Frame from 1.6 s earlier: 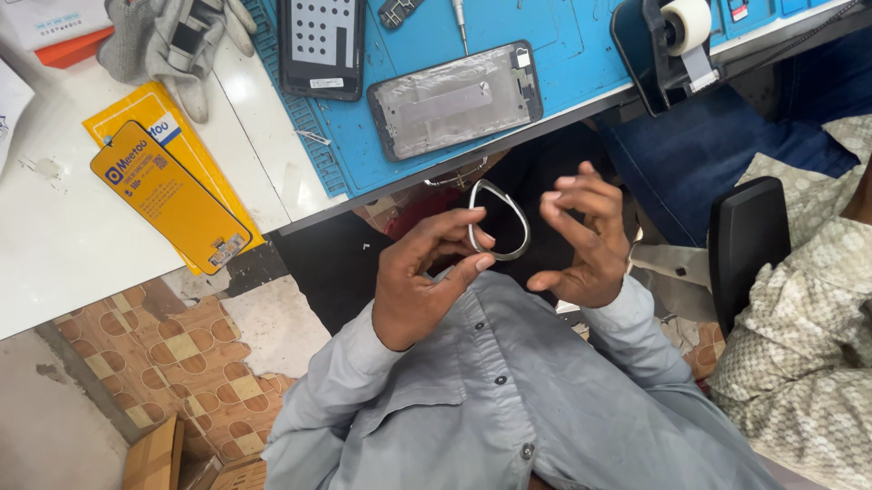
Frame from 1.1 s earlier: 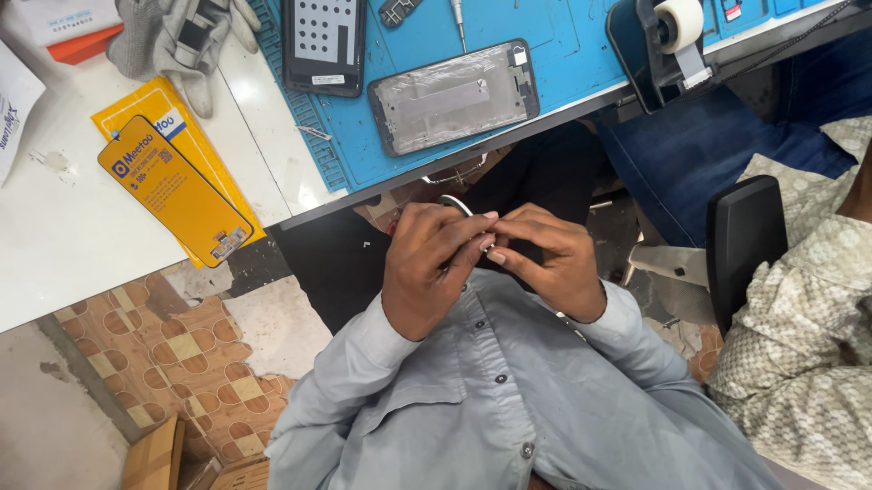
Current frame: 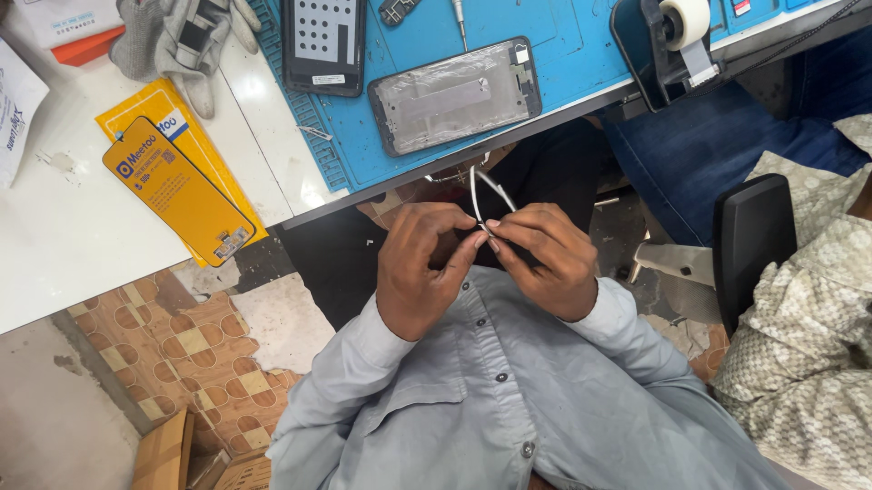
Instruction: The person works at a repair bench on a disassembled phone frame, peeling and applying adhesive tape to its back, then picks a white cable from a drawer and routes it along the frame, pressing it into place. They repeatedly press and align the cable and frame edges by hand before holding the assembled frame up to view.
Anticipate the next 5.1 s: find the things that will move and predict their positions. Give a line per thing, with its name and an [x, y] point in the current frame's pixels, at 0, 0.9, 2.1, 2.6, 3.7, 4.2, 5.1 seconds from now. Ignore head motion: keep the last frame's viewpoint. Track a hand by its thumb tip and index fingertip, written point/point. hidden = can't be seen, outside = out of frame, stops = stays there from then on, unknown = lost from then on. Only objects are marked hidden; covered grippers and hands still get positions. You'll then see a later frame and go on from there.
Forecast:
thin white adhesive tape roll: [493, 207] [518, 200] [519, 203] [515, 210] [515, 214] [492, 187] [341, 253]
left hand: [484, 237]/[468, 217] [485, 244]/[474, 230] [486, 254]/[474, 244] [489, 257]/[470, 243] [488, 262]/[468, 256] [467, 228]/[458, 220] [299, 266]/[298, 257]
right hand: [490, 238]/[495, 225] [494, 245]/[488, 227] [497, 249]/[487, 241] [498, 251]/[487, 244] [494, 258]/[488, 252] [486, 230]/[476, 215] [341, 242]/[321, 229]

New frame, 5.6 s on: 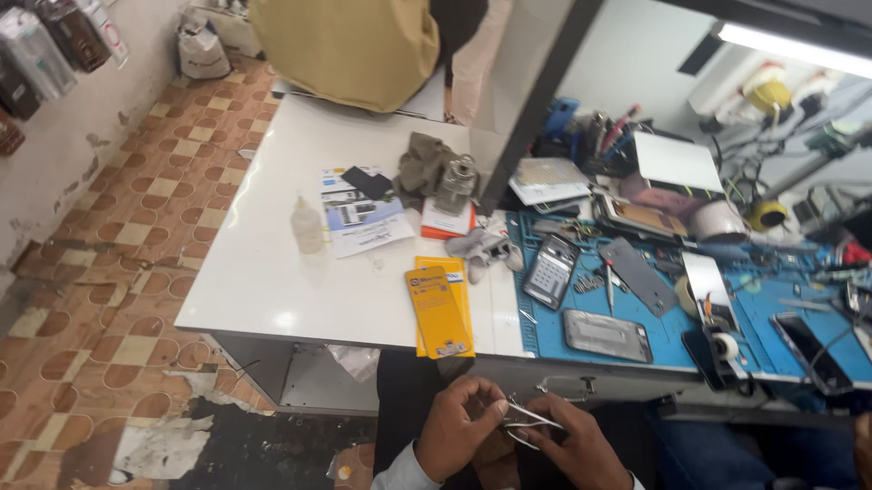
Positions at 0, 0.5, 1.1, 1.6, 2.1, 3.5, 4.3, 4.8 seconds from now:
thin white adhesive tape roll: [533, 429] [613, 442] [689, 433] [691, 412] [703, 404] [694, 373] stops
left hand: [503, 405]/[499, 401] [597, 408]/[588, 404] [613, 401]/[606, 396] [611, 389]/[602, 388] [615, 375]/[605, 377] [587, 360]/[587, 348] stops
right hand: [524, 436]/[526, 413] [600, 445]/[595, 430] [672, 431]/[665, 413] [672, 421]/[674, 401] [694, 412]/[695, 390] [691, 391]/[676, 361] [689, 385]/[665, 360] [691, 390]/[661, 364]

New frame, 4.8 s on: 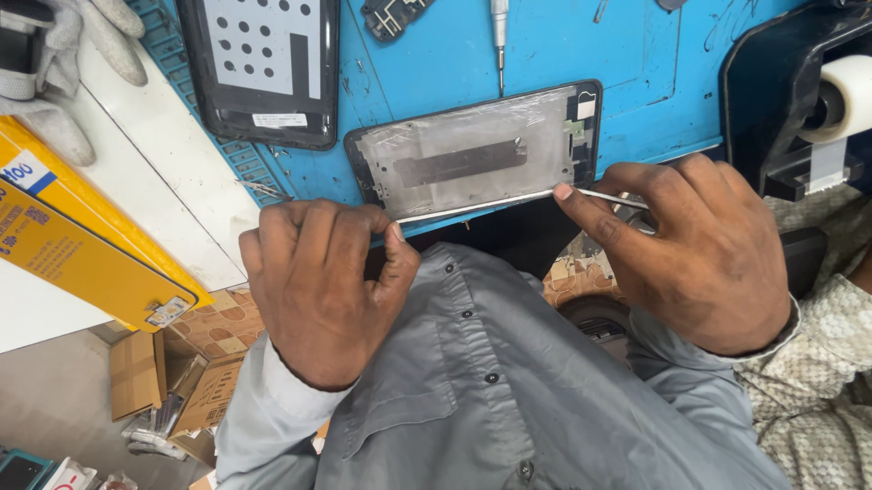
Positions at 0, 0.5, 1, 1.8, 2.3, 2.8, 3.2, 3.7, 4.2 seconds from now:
thin white adhesive tape roll: [632, 210] [632, 209] [631, 210] [632, 210] [634, 209] [617, 214] [624, 218] [618, 218] [613, 208]
left hand: [394, 230]/[376, 222] [391, 229]/[376, 223] [396, 234]/[375, 228] [389, 261]/[393, 229] [398, 251]/[388, 225] [412, 240]/[425, 207] [435, 236]/[439, 213] [480, 214]/[479, 192] [507, 206]/[503, 180]
right hand: [618, 221]/[562, 194] [619, 215]/[561, 192] [617, 215]/[563, 196] [618, 207]/[561, 190] [619, 208]/[559, 191] [623, 209]/[561, 193] [631, 210]/[558, 194] [600, 209]/[558, 203] [588, 214]/[555, 199]

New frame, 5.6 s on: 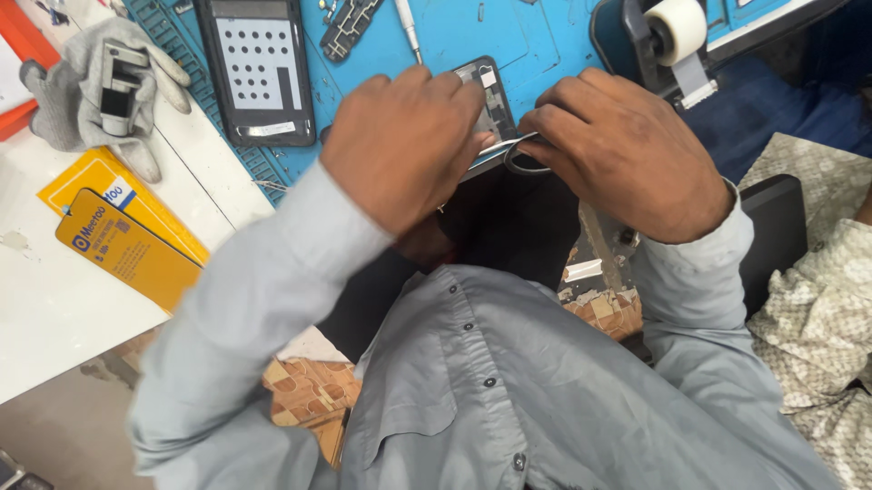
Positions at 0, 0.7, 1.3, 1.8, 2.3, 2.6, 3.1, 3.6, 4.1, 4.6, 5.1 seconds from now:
thin white adhesive tape roll: [531, 155] [542, 158] hidden hidden hidden hidden hidden [538, 153] [522, 148] [510, 152] [509, 151]
small thin metal blade: [270, 185] [270, 185] [270, 185] [267, 177] hidden hidden hidden [462, 102] [496, 112] [491, 122] [491, 124]
left hand: [485, 144]/[461, 121] [518, 158]/[503, 141] [510, 156]/[500, 119] [530, 167]/[499, 99] [438, 154]/[488, 121] [518, 168]/[512, 124] [524, 176]/[514, 131] [514, 178]/[493, 142] [510, 181]/[484, 149] [508, 179]/[483, 146] [502, 177]/[480, 145]
right hand: [526, 159]/[532, 129] [526, 158]/[539, 127] [397, 179]/[386, 160] [281, 188]/[285, 168] [254, 202]/[261, 182] [337, 220]/[346, 191] [340, 231]/[337, 208] [491, 110]/[481, 81] [556, 130]/[501, 105] [548, 134]/[493, 114] [546, 135]/[495, 116]

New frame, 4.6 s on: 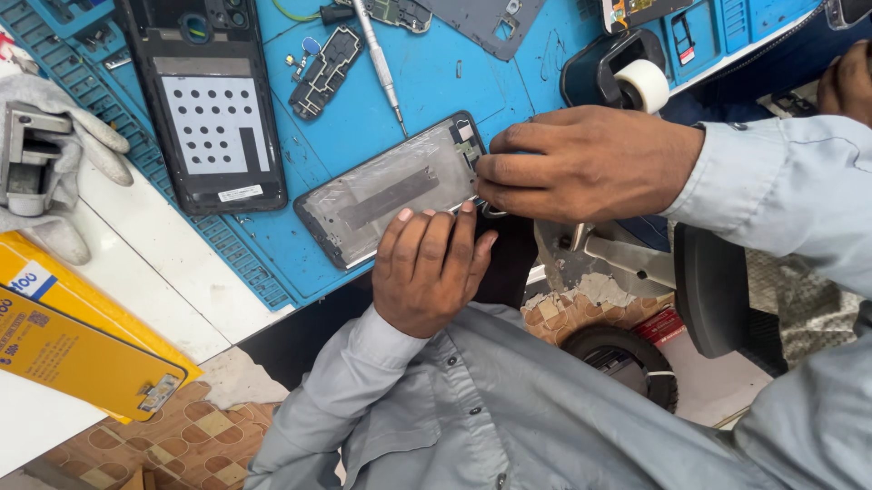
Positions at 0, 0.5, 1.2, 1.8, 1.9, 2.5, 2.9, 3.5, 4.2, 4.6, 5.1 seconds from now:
thin white adhesive tape roll: [493, 210] [492, 209] [503, 204] [489, 214] [488, 215] [486, 216] [494, 212] [507, 207] [503, 208] [522, 203] [485, 291]
left hand: [492, 235]/[467, 205] [486, 234]/[464, 204] [479, 235]/[466, 207] [478, 236]/[465, 207] [478, 236]/[465, 208] [479, 237]/[465, 209] [477, 236]/[465, 210] [477, 238]/[466, 209] [476, 239]/[464, 212] [476, 243]/[464, 212] [486, 314]/[455, 270]
right hand: [531, 196]/[479, 178] [530, 196]/[482, 180] [547, 189]/[501, 166] [538, 202]/[494, 185] [536, 201]/[493, 187] [533, 198]/[494, 186] [523, 196]/[500, 182] [566, 193]/[523, 169] [537, 214]/[518, 190] [547, 233]/[522, 206] [535, 305]/[507, 283]

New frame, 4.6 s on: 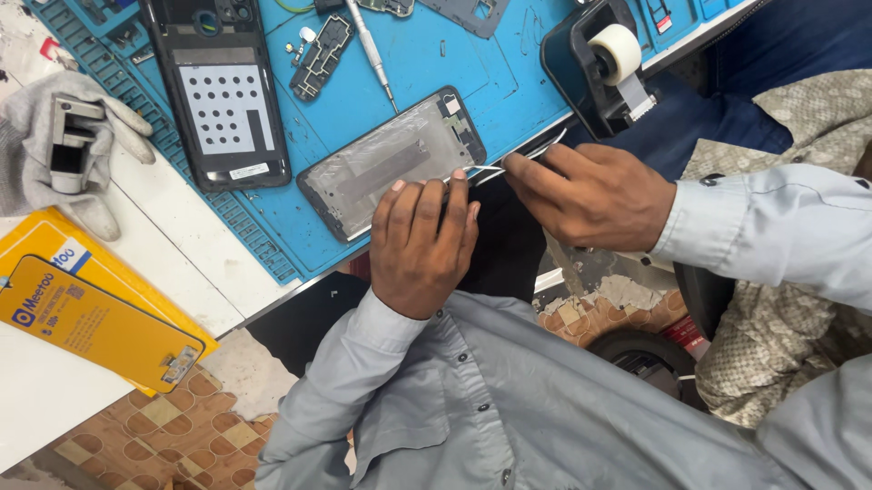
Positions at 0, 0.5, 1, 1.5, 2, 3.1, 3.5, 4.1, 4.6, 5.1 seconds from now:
thin white adhesive tape roll: [515, 163] [479, 240] [404, 320] [362, 331] [347, 335] [427, 340] [458, 335] [470, 336] [513, 361] [517, 301]
left hand: [473, 205]/[459, 173] [482, 265]/[447, 217] [374, 320]/[373, 294] [351, 345]/[352, 316] [334, 347]/[340, 317] [341, 387]/[333, 341] [396, 371]/[397, 347] [407, 365]/[399, 361] [380, 370]/[372, 362] [369, 359]/[359, 352]
right hand: [542, 194]/[516, 167] [528, 252]/[499, 230] [431, 255]/[420, 255] [245, 242]/[218, 221] [257, 249]/[243, 237] [463, 337]/[468, 329] [477, 355]/[484, 349] [478, 340]/[478, 322] [509, 368]/[466, 304] [505, 289]/[492, 267]

